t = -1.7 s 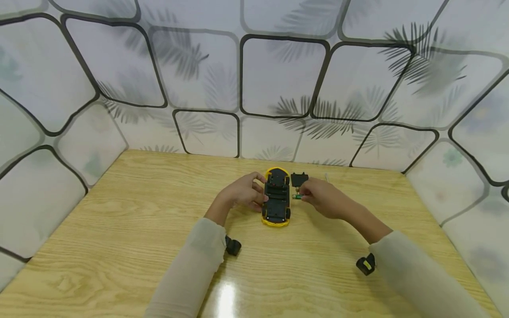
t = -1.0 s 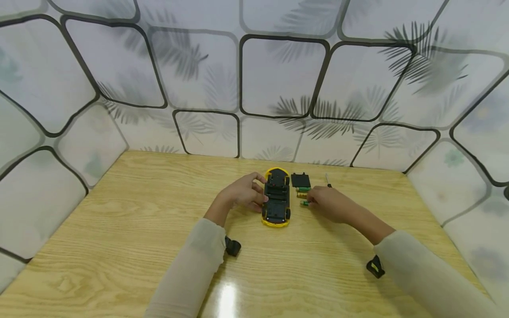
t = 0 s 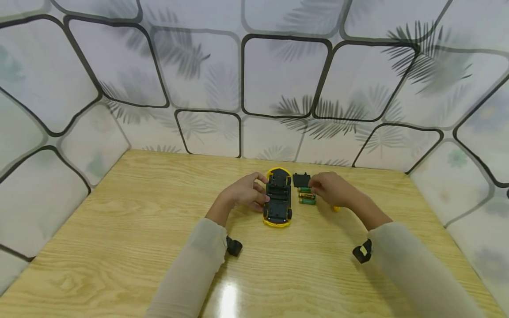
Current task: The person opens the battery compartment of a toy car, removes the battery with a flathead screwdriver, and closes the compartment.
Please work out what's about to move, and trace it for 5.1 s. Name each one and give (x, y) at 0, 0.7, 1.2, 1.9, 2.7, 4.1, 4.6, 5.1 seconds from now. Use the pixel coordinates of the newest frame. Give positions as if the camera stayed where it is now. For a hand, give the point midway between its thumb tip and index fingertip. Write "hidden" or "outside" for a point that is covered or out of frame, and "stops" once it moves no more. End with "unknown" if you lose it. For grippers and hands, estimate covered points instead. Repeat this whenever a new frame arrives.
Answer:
black battery cover: (301, 180) (302, 180) (301, 180) (305, 173) (300, 168) (280, 188) stops
right hand: (309, 189) (306, 171) (303, 173) (310, 164) (306, 160) (286, 178) (284, 181) (284, 183)

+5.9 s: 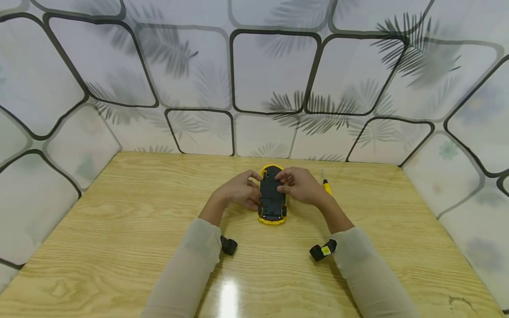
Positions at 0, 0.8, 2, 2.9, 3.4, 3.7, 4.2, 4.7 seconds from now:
right hand: (276, 184) (277, 188) (276, 189) (276, 189) (270, 191) stops

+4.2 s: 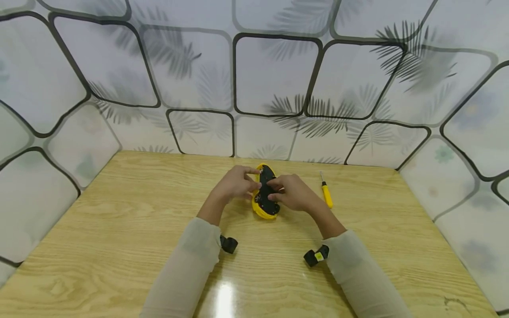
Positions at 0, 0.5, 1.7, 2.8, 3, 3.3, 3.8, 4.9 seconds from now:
left hand: (261, 180) (265, 181) (275, 186) (276, 185) (276, 182) (263, 180) (264, 184) (271, 183)
right hand: (267, 190) (270, 191) (281, 187) (275, 184) (276, 183) (275, 184) (276, 185) (281, 185)

